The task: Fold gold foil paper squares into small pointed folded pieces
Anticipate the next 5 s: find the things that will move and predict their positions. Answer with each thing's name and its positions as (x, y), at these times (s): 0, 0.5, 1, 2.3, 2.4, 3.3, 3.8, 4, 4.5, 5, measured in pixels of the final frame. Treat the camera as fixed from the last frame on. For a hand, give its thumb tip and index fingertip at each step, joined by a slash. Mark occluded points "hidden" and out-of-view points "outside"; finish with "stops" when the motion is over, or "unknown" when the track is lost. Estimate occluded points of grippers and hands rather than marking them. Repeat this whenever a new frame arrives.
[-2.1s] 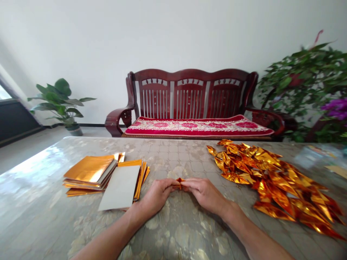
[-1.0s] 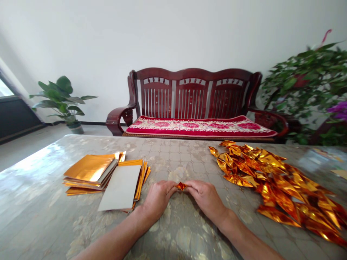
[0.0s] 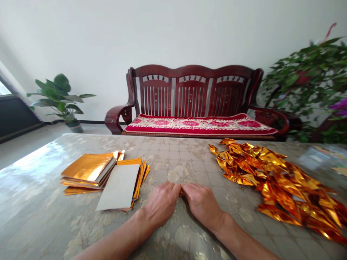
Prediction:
left hand: (174, 193)/(177, 196) (175, 190)/(178, 194) (176, 187)/(176, 195) (179, 190)/(178, 200) (179, 189)/(178, 198) (171, 186)/(177, 179) (182, 184)/(180, 182) (181, 183)/(176, 180) (183, 184)/(179, 180) (184, 185)/(181, 182)
right hand: (186, 190)/(182, 195) (186, 187)/(180, 190) (184, 187)/(178, 187) (187, 191)/(180, 194) (187, 189)/(179, 190) (191, 183)/(185, 185) (196, 184)/(185, 186) (192, 187)/(183, 186) (187, 182)/(184, 186) (186, 183)/(182, 186)

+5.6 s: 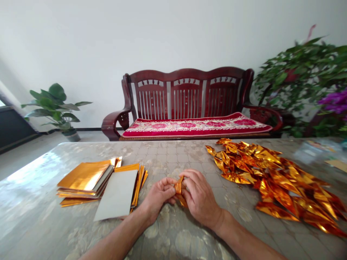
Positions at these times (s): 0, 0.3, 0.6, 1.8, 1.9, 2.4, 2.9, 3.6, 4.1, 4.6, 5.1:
left hand: (180, 188)/(177, 185) (179, 187)/(176, 185) (181, 188)/(178, 187) (166, 183)/(171, 175) (166, 188)/(175, 179) (174, 192)/(180, 192) (177, 196)/(182, 196) (174, 195)/(182, 195) (172, 187)/(174, 185) (169, 187)/(168, 194) (170, 188)/(166, 196)
right hand: (187, 187)/(180, 186) (182, 189)/(180, 189) (183, 186)/(180, 189) (191, 183)/(184, 187) (192, 183)/(184, 187) (192, 188)/(181, 189) (189, 189)/(179, 191) (185, 191)/(176, 192) (184, 186)/(177, 179) (183, 188)/(175, 184) (187, 186)/(184, 191)

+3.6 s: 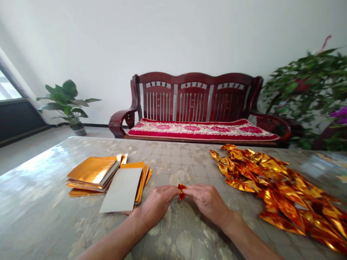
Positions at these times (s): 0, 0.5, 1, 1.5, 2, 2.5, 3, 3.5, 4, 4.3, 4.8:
left hand: (177, 196)/(186, 197) (176, 188)/(177, 186) (173, 188)/(171, 195) (173, 189)/(169, 196) (173, 189)/(172, 194) (174, 191)/(178, 194) (175, 191)/(176, 199) (177, 192)/(178, 197) (176, 189)/(177, 195) (176, 186)/(177, 193) (173, 184)/(174, 190)
right hand: (189, 193)/(180, 193) (188, 188)/(181, 181) (187, 189)/(179, 185) (190, 188)/(187, 193) (189, 188)/(183, 189) (184, 192)/(179, 197) (186, 189)/(180, 193) (187, 188)/(180, 193) (185, 185)/(181, 192) (186, 184)/(182, 189) (186, 189)/(180, 184)

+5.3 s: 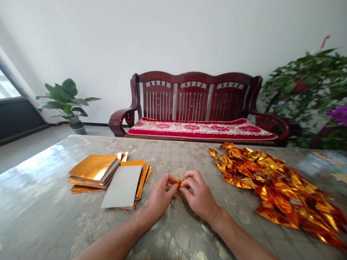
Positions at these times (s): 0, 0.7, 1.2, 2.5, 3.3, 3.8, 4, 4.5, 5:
left hand: (177, 185)/(175, 184) (177, 182)/(172, 174) (176, 183)/(173, 174) (177, 186)/(175, 174) (175, 187)/(183, 183) (172, 189)/(181, 186) (174, 189)/(181, 189) (172, 185)/(176, 187) (172, 183)/(174, 185)
right hand: (185, 186)/(182, 187) (182, 185)/(183, 182) (182, 184)/(181, 184) (194, 183)/(184, 175) (189, 185)/(183, 186) (190, 184)/(185, 186) (190, 184)/(185, 185) (189, 185)/(184, 186) (190, 183)/(188, 181)

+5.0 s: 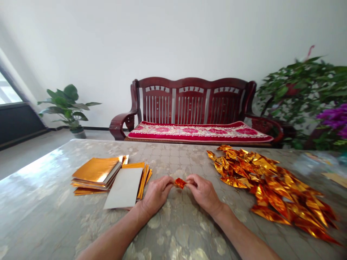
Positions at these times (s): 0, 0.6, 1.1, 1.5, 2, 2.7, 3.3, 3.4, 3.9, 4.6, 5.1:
small pointed folded gold foil piece: (180, 183) (179, 184) (179, 184) (179, 178) (187, 167) (241, 145) (241, 147) (239, 147) hidden hidden hidden
left hand: (172, 184)/(174, 186) (170, 182)/(172, 187) (174, 183)/(176, 187) (170, 177)/(173, 176) (166, 177)/(168, 174) (169, 180)/(171, 182) (169, 180)/(171, 183) (169, 181)/(172, 183) (169, 181)/(172, 184) (170, 181)/(174, 183) (145, 171)/(149, 172)
right hand: (189, 183)/(186, 181) (185, 186)/(182, 188) (186, 184)/(183, 186) (189, 183)/(182, 183) (197, 175)/(189, 173) (246, 151)/(243, 149) (248, 149)/(246, 153) (248, 149)/(246, 153) (247, 151)/(244, 153) (230, 150)/(226, 152) (184, 185)/(180, 186)

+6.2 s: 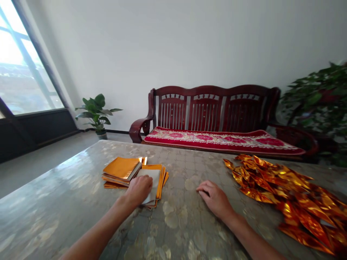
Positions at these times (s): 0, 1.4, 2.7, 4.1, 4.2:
gold foil sheet with gray back: (147, 185) (191, 186) (194, 183) stops
left hand: (149, 183)/(150, 188) (187, 196)/(194, 193) (184, 194)/(184, 196) (184, 191)/(179, 197) (184, 192)/(179, 197)
right hand: (201, 190)/(196, 192) (202, 195)/(196, 195) (204, 193)/(202, 197) (204, 193)/(207, 199) (204, 193)/(207, 199)

